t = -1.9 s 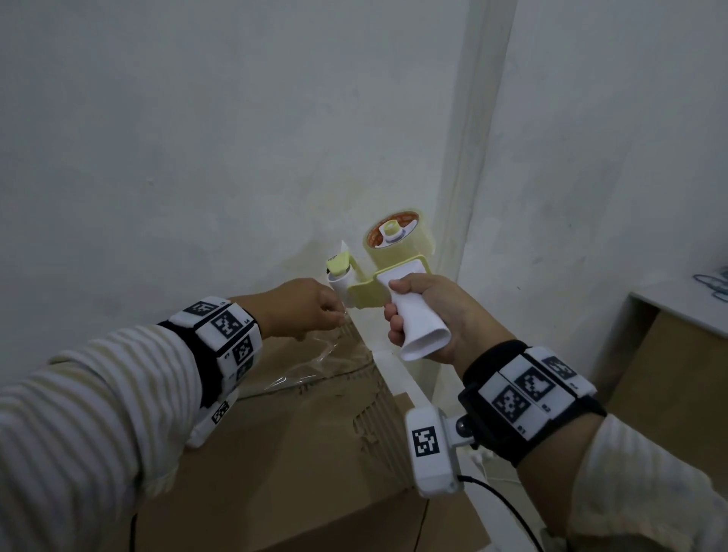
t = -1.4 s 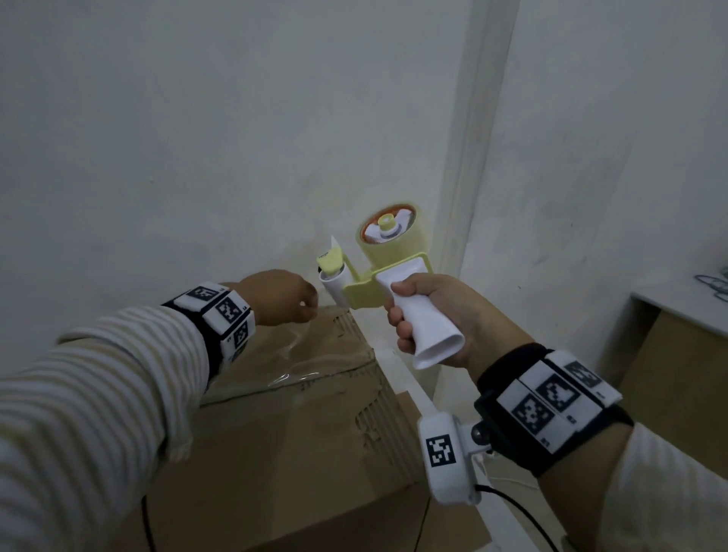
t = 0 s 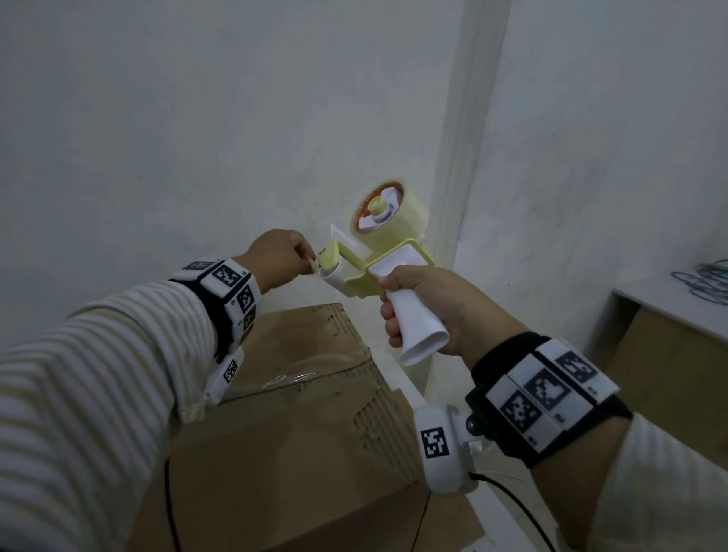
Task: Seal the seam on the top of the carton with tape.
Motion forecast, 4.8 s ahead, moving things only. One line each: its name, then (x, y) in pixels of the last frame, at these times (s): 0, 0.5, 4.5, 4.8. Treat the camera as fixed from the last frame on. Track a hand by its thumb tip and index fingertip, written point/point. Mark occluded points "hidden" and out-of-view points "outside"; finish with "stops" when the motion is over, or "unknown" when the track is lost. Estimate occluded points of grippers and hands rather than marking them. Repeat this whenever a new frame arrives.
yellow and white tape dispenser: (384, 262) (384, 259) hidden (453, 457)
left hand: (313, 267)/(313, 262) (303, 250)/(314, 252) unknown

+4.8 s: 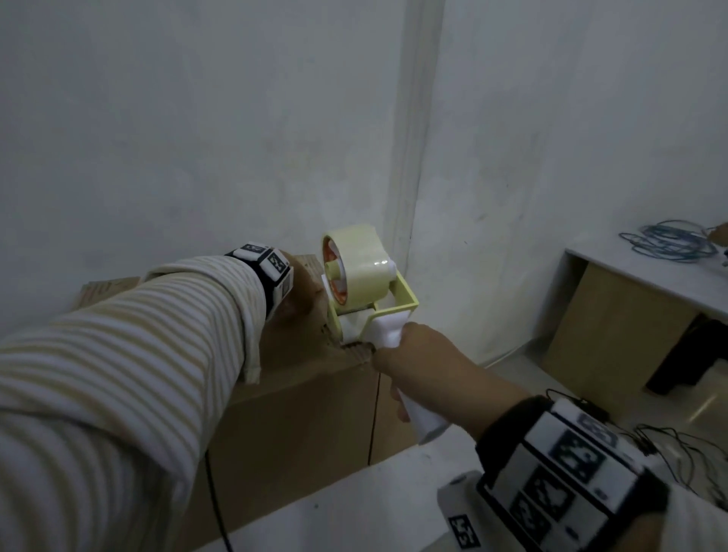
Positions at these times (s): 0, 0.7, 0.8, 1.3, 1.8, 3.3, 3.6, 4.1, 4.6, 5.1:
yellow and white tape dispenser: (374, 312) (388, 331) (393, 338) (422, 392) (441, 405) outside outside outside outside outside
right hand: (375, 351)/(387, 367) (383, 374)/(392, 380) (390, 383)/(399, 390) (447, 451)/(445, 461) (433, 458)/(448, 474) outside outside outside outside (6, 317)/outside

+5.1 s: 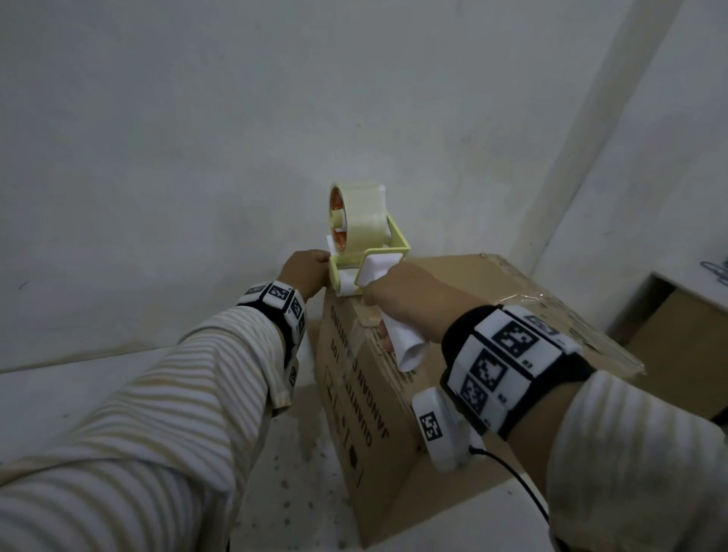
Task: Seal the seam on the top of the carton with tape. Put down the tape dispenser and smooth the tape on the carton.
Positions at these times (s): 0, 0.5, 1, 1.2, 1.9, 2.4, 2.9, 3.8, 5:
yellow and white tape dispenser: (369, 257) (395, 307) (405, 317) (429, 354) (470, 412) (505, 494) (514, 522) (287, 470) (161, 417)
left hand: (324, 273)/(333, 271) (333, 266)/(333, 277) (353, 302)/(355, 297) (360, 298)/(351, 299) (375, 354)/(370, 342) (401, 404)/(382, 370) (412, 433)/(393, 380) (283, 488)/(274, 449) (119, 475)/(111, 460)
right hand: (376, 294)/(382, 301) (403, 355)/(415, 375) (410, 370)/(423, 393) (444, 422)/(455, 446) (503, 520)/outside outside outside outside (166, 460)/(192, 424)

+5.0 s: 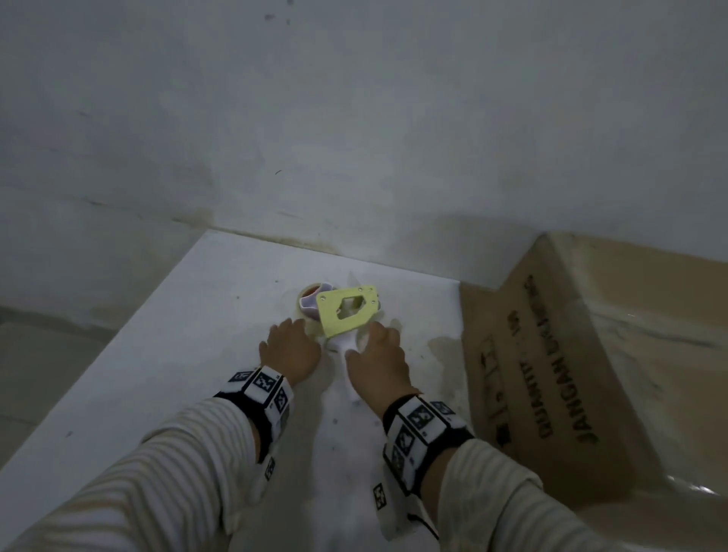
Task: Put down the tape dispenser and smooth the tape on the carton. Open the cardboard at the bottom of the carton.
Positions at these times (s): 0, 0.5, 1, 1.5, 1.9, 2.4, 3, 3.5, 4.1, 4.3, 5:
left hand: (310, 340)/(304, 326) (561, 341)/(548, 304) (687, 423)/(628, 364) (660, 358)/(596, 317) (640, 334)/(611, 338) outside/(686, 408) outside outside outside outside outside/(641, 392)
right hand: (349, 345)/(369, 326) (654, 383)/(618, 369) (664, 477)/(642, 397) (659, 490)/(641, 393) (709, 482)/(665, 440) outside outside outside outside outside outside

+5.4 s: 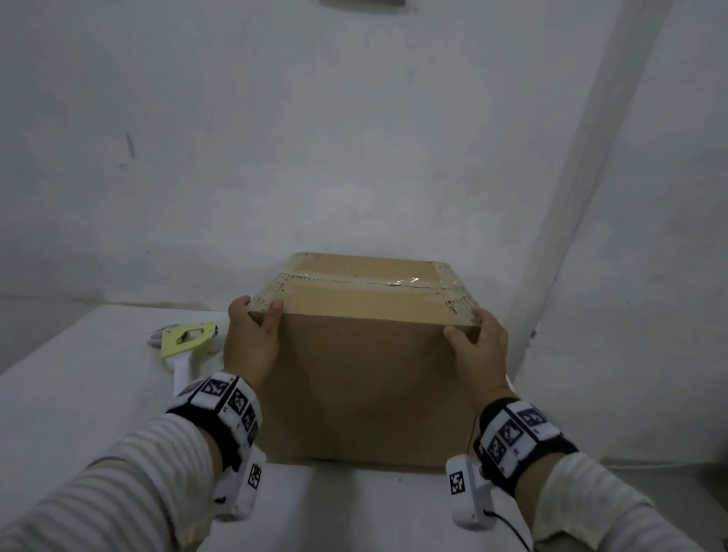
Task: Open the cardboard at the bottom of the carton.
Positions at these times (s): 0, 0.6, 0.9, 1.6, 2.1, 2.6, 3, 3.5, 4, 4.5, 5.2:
brown cardboard carton: (362, 355) (368, 329) (366, 311) (378, 330) (383, 337) (382, 333) (382, 333) (381, 338) (383, 340) (380, 332) (381, 332)
left hand: (276, 299)/(249, 296) (283, 270)/(246, 245) (277, 305)/(252, 321) (302, 321)/(278, 308) (278, 337)/(270, 315) (220, 319)/(230, 324) (269, 303)/(261, 294) (267, 307)/(275, 294) (270, 306)/(283, 299) (265, 304)/(281, 301) (289, 299)/(292, 289)
right hand: (448, 329)/(473, 310) (443, 294)/(481, 269) (445, 324)/(477, 302) (360, 328)/(364, 304) (336, 337)/(341, 300) (341, 332)/(345, 300) (351, 358)/(359, 321) (357, 392)/(369, 385) (415, 380)/(424, 372) (377, 285)/(400, 246) (450, 334)/(464, 304)

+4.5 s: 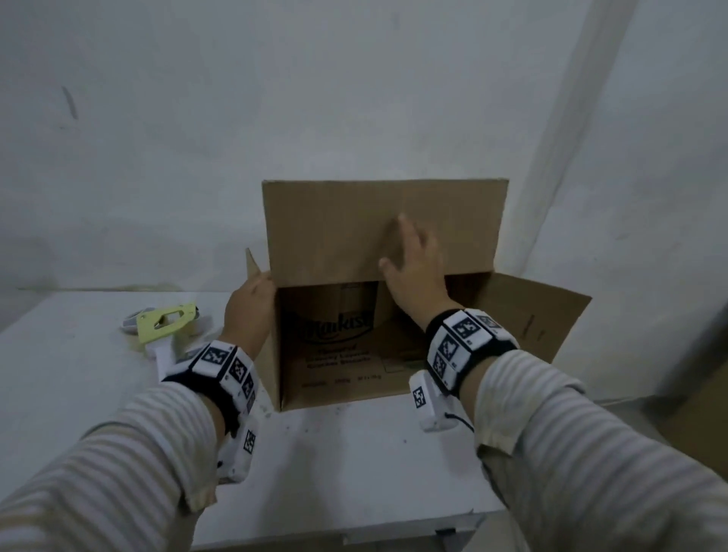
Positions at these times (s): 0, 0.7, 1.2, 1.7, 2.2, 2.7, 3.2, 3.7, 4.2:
left hand: (264, 279)/(279, 275) (289, 273)/(289, 262) (284, 306)/(279, 265) (277, 244)/(277, 214) (281, 285)/(266, 227) (279, 284)/(262, 240) (274, 301)/(265, 276) (270, 296)/(269, 292) (281, 287)/(277, 292)
right hand: (385, 253)/(407, 211) (452, 300)/(464, 268) (483, 294)/(477, 269) (499, 242)/(504, 215) (483, 300)/(499, 255) (476, 303)/(473, 288) (443, 326)/(459, 325) (447, 316)/(464, 311) (457, 311)/(477, 310)

